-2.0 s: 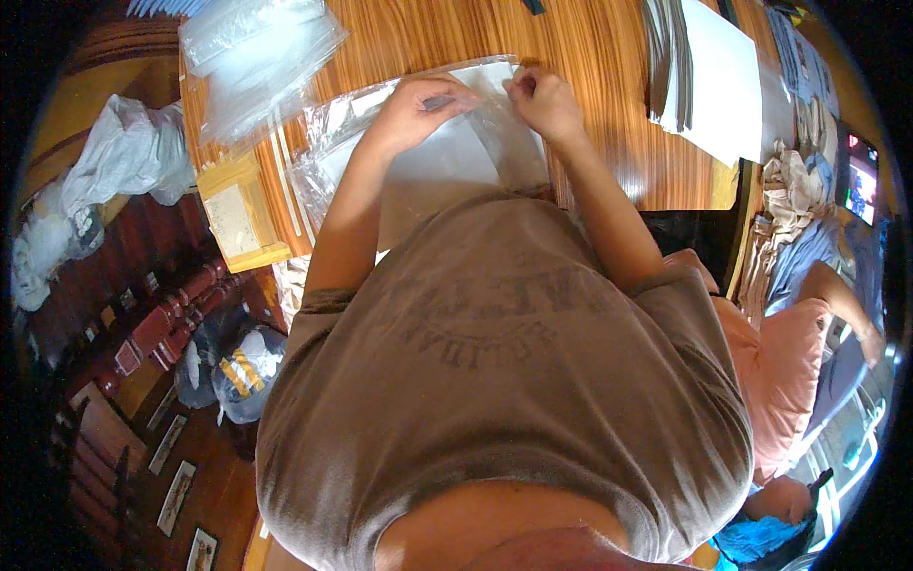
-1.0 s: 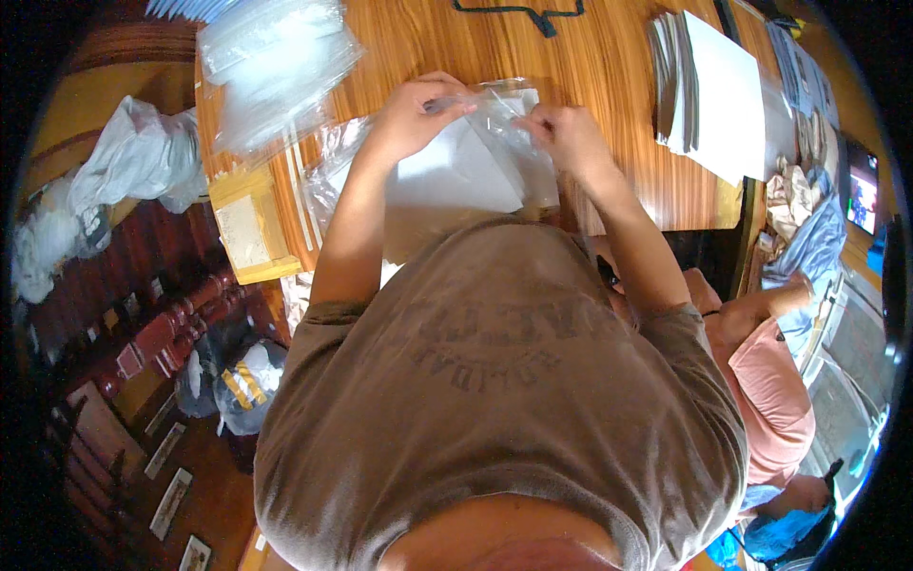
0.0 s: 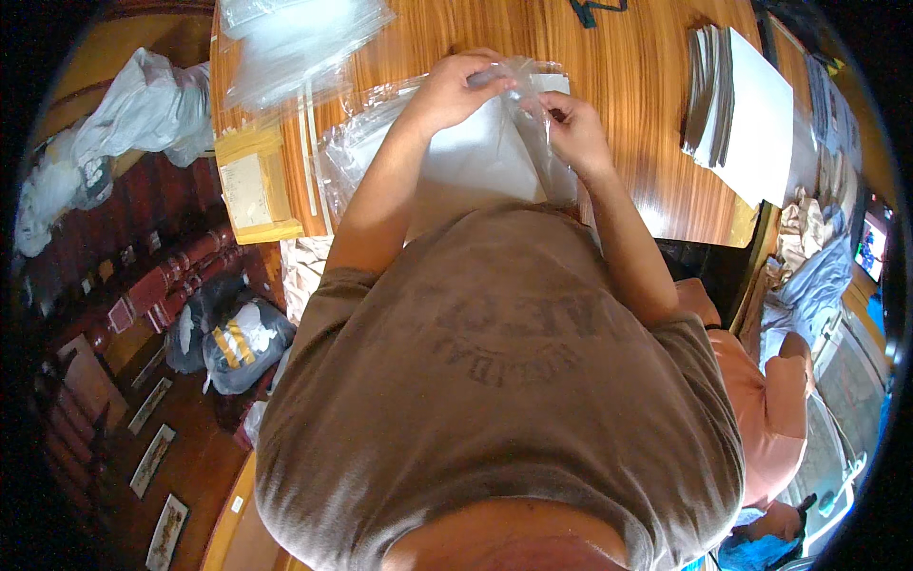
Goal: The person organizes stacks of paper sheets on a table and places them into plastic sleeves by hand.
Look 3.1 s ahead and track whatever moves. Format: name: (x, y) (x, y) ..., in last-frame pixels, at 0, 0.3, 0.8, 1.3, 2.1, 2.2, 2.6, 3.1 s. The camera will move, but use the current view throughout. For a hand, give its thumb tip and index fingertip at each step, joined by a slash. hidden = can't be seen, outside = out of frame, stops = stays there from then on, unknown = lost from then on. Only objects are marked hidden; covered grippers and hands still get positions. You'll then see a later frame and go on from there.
left hand: (513, 89)/(509, 74) (520, 88)/(510, 75) (509, 90)/(519, 64) (500, 106)/(505, 96) (514, 98)/(525, 91) (517, 102)/(529, 97) (508, 97)/(512, 80) (503, 100)/(516, 89)
right hand: (529, 113)/(524, 108) (538, 109)/(537, 102) (500, 103)/(518, 98) (538, 95)/(566, 89) (575, 113)/(570, 104) (554, 117)/(546, 104) (553, 110)/(568, 112) (535, 125)/(527, 112)

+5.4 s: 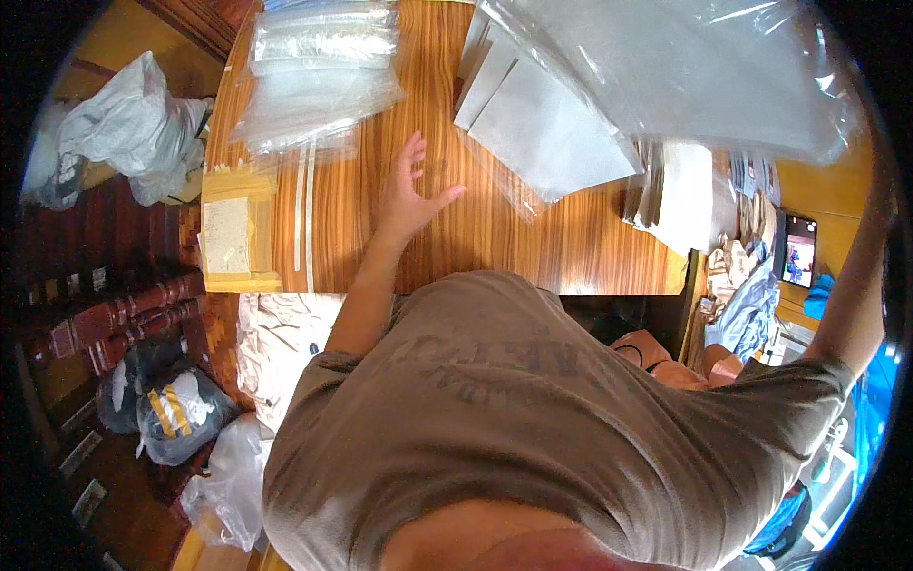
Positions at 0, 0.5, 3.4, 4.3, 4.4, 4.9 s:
bunch of loose clear plastic sleeves: (685, 69) (734, 68) (612, 169) (482, 193) (481, 191) (475, 186)
left hand: (462, 187)/(421, 134) (526, 182)/(515, 119) (443, 53)/(517, 25) (445, 165)/(448, 159) (453, 161)/(451, 152) (447, 158)/(434, 148)

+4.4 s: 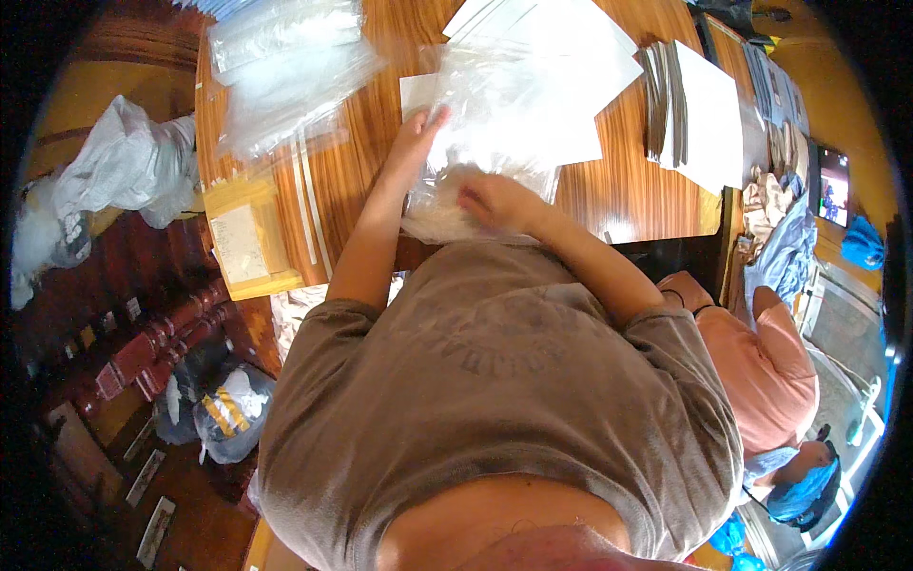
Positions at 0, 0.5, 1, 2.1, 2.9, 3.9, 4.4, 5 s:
bunch of loose clear plastic sleeves: (488, 146) (484, 142) (476, 147) (483, 176) (255, 225) (281, 75) (280, 76) (293, 94)
folded pack of clear plastic sleeves: (285, 37) (285, 37) (285, 37) hidden (266, 43) outside outside (252, 30)
left hand: (450, 120)/(448, 110) (443, 118)/(428, 109) (409, 144)/(403, 142) (448, 205)/(411, 185) (259, 266)/(224, 243) (260, 81)/(258, 66) (291, 109)/(246, 59) (284, 76)/(259, 61)
right hand: (465, 203)/(468, 198) (538, 158)/(563, 121) (512, 133)/(524, 125) (410, 75)/(411, 75) (269, 38)/outside outside outside (248, 17)/(249, 7)

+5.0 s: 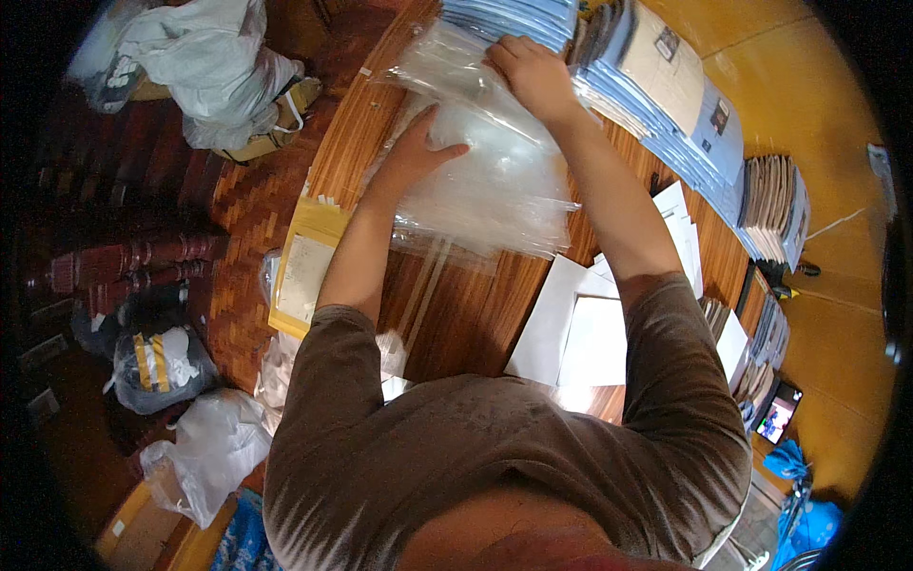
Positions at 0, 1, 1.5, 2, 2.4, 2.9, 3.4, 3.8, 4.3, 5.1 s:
loose stack of white sheets: (599, 307) (621, 297) (610, 287) (602, 282) (609, 276) (633, 278) (639, 285) (630, 269) (628, 258) (696, 323)
single clear plastic sleeve: hidden hidden hidden hidden (651, 318) (656, 312) (684, 304) (697, 308) (726, 332) (747, 367)
left hand: (462, 151)/(442, 106) (371, 178)/(362, 168) (539, 311)/(528, 286) (479, 328)/(469, 306) (519, 289)/(509, 273) (582, 314)/(562, 265) (581, 328)/(583, 283) (575, 324)/(579, 275) (578, 312)/(583, 267) (683, 322)/(686, 317)
right hand: (487, 68)/(494, 57) (639, 287)/(654, 283) (608, 336)/(613, 339) (665, 275)/(670, 275) (666, 293)/(669, 287) (683, 305)/(687, 303) (714, 312)/(714, 315) (757, 309)/(758, 308) (788, 333)/(788, 329) (791, 391)/(779, 386)

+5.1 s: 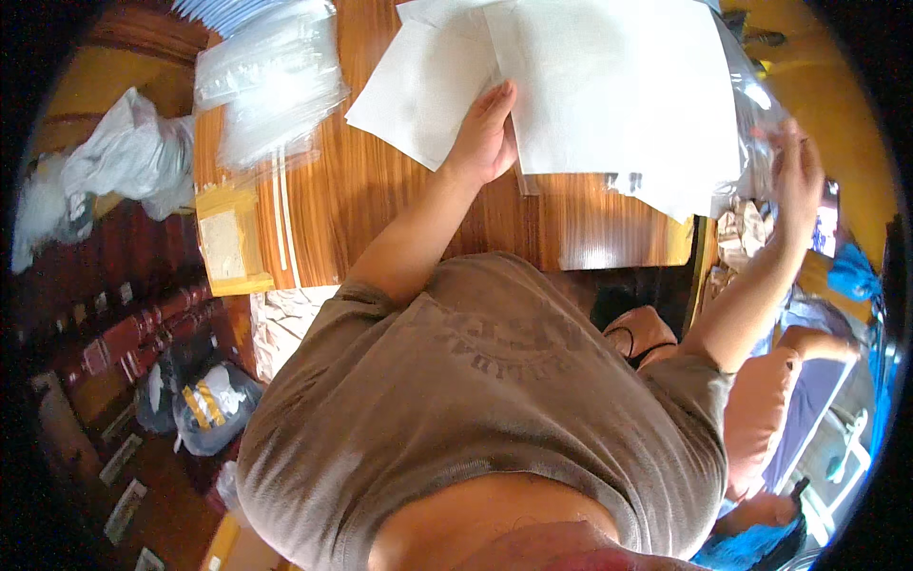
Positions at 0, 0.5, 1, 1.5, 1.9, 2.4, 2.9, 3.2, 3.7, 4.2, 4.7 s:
folded pack of clear plastic sleeves: (264, 54) (264, 54) (264, 54) (264, 54) (264, 54) (267, 56) outside outside (272, 49) (269, 68) (269, 68)
loose stack of white sheets: (571, 89) (504, 85) (427, 98) (473, 74) (473, 74) (473, 74) (473, 74) (473, 74) (473, 74) (478, 65) (456, 87)
single clear plastic sleeve: (685, 107) (579, 77) (673, 121) (534, 184) (236, 193) (148, 232) (273, 77) (287, 69) (290, 97) hidden hidden
left hand: (508, 81)/(530, 81) (384, 111)/(398, 97) (354, 141)/(359, 136) (394, 156)/(401, 119) (214, 209)/(209, 193) (122, 292)/(108, 259) (261, 62)/(260, 55) (274, 64)/(263, 53) (213, 155)/(209, 150) (406, 113)/(383, 80) (422, 128)/(373, 94)
right hand: (786, 124)/(769, 130) (603, 109)/(604, 106) (695, 115)/(685, 109) (562, 196)/(553, 187) (249, 50)/(268, 37) (258, 47)/(277, 20) unknown

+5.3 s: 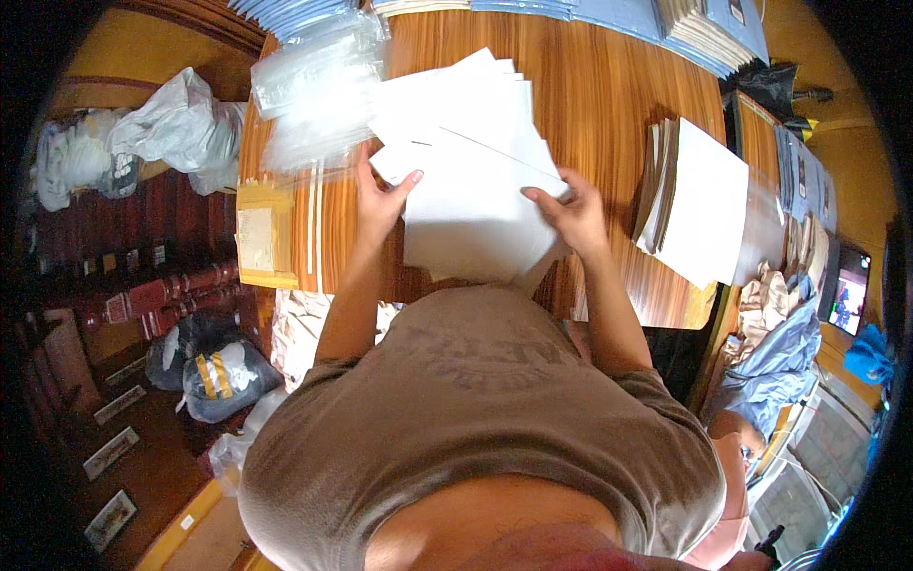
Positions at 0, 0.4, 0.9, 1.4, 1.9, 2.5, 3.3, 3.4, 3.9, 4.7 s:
loose stack of white sheets: (468, 171) (506, 172) (508, 237) (483, 214) (482, 209) (490, 221) (509, 237) (510, 242) (503, 259) (490, 247)
left hand: (418, 174)/(374, 145) (432, 209)/(419, 168) (457, 259)/(453, 231) (407, 217)/(412, 209) (436, 231)/(434, 220) (447, 260)/(432, 226) (455, 263)/(448, 244) (452, 264)/(446, 245) (451, 280)/(446, 253) (438, 252)/(433, 227)
right hand: (528, 195)/(536, 177) (580, 216)/(602, 189) (583, 265)/(584, 255) (582, 257)/(595, 247) (553, 249)/(544, 246) (581, 254)/(586, 226) (591, 274)/(595, 272) (586, 280)/(589, 272) (626, 264)/(579, 244) (593, 256)/(565, 244)

